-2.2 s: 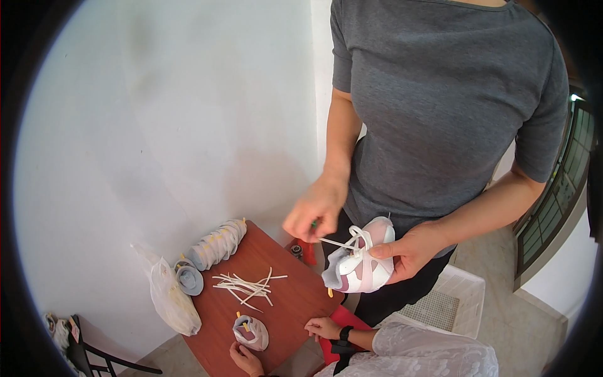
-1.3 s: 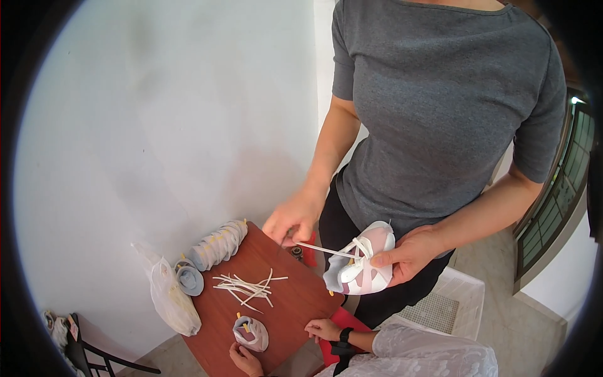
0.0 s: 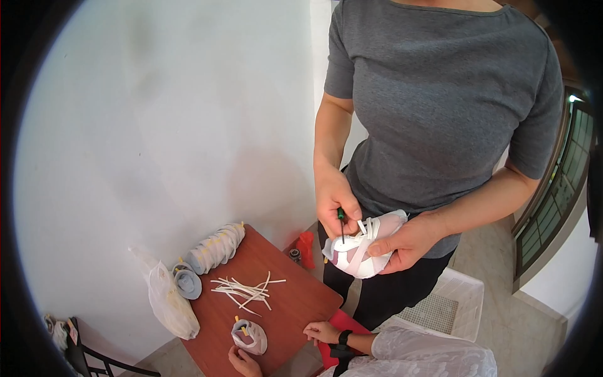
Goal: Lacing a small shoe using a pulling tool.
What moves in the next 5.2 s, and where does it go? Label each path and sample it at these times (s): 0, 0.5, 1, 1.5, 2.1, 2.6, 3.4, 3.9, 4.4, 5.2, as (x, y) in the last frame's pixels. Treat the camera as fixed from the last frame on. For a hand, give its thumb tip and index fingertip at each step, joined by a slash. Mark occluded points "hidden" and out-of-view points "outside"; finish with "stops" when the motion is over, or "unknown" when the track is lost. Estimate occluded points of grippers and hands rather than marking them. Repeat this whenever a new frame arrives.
right hand: (307, 332)/(304, 333) (306, 332)/(305, 334) (306, 332)/(305, 334) (306, 332)/(305, 334) (307, 332)/(305, 334) (308, 332)/(306, 334) (308, 332)/(306, 334) (308, 332)/(307, 334) (310, 331)/(310, 332) (313, 320)/(313, 309)

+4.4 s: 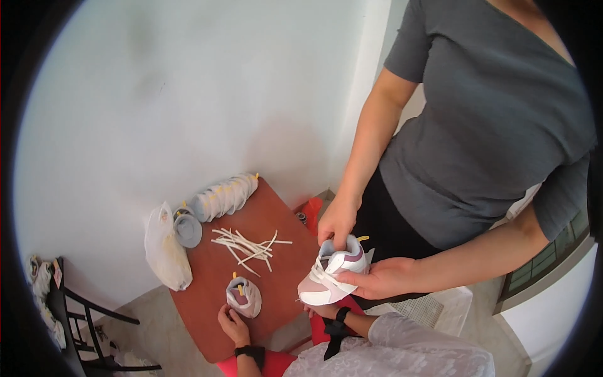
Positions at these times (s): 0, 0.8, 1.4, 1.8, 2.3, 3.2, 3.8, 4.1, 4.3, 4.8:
small white and pink shoe upper: (243, 297) (243, 297) (243, 297) (243, 297) (243, 297) (246, 296) (239, 301) (237, 332) (232, 343) (237, 337)
small white and pink laced shoe upper: (334, 273) (334, 273) (290, 279) (288, 289) (286, 288) (284, 286) (282, 287) (263, 291) (234, 299) (230, 300)
green-handled pulling tool: (403, 178) (403, 178) (403, 178) (403, 178) (403, 178) (403, 178) (403, 178) (403, 178) (403, 178) (273, 273)
left hand: (231, 311)/(226, 306) (227, 322)/(225, 317) (245, 336)/(245, 331) (249, 335)/(250, 331) (236, 322)/(233, 319) (251, 304)/(230, 303) (247, 303)/(226, 305) (244, 335)/(228, 330) (239, 349)/(224, 343) (244, 343)/(230, 337)
right hand: (304, 302)/(303, 302) (312, 290)/(314, 279) (301, 285)/(301, 274) (301, 281)/(295, 278) (297, 284)/(295, 270) (296, 296)/(296, 273) (295, 291)/(288, 281) (275, 292)/(271, 284) (246, 298)/(240, 291) (298, 278)/(296, 267)

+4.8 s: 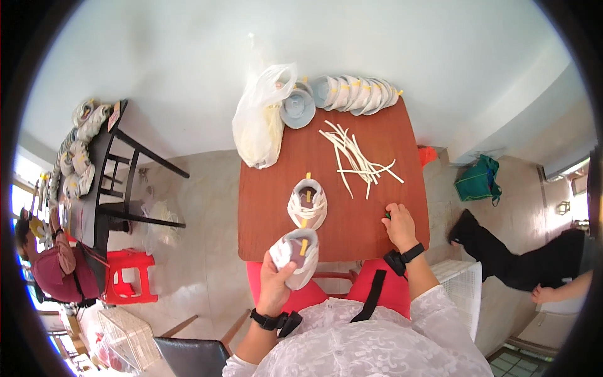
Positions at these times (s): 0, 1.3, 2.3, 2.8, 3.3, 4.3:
small white and pink shoe upper: (296, 256) (307, 276) (336, 294) (341, 285) (320, 270) (328, 274)
green-handled pulling tool: (387, 215) (372, 239) (359, 275) (374, 271) (397, 274) (357, 287)
white shoelace: hidden (366, 208) (339, 247) (362, 243) (385, 247) (338, 278)
left hand: (295, 261)/(283, 244) (301, 278)/(306, 262) (340, 312)/(344, 280) (338, 297)/(342, 278) (318, 273)/(321, 260) (330, 284)/(332, 269)
right hand: (384, 219)/(390, 208) (377, 222)/(378, 219) (353, 267)/(352, 267) (366, 256)/(364, 253) (383, 260)/(383, 253) (340, 281)/(344, 276)

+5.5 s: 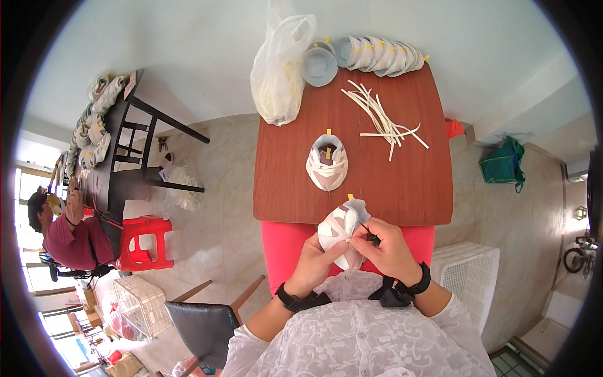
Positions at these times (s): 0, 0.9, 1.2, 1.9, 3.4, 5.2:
small white and pink shoe upper: (343, 234) (333, 232) (334, 232) (338, 233) (319, 247) (302, 244)
green-handled pulling tool: (372, 237) (373, 243) (389, 253) (386, 249) (311, 185) (343, 179)
white shoelace: (350, 240) (349, 234) (347, 236) (350, 242) hidden (326, 241)
left hand: (343, 244)/(345, 228) (332, 242)/(331, 223) (332, 242)/(331, 224) (337, 244)/(337, 228) (324, 251)/(323, 235) (301, 250)/(300, 235)
right hand: (355, 243)/(360, 239) (377, 242)/(371, 233) (375, 261)/(373, 250) (362, 251)/(365, 244) (303, 190)/(301, 177) (331, 178)/(337, 179)

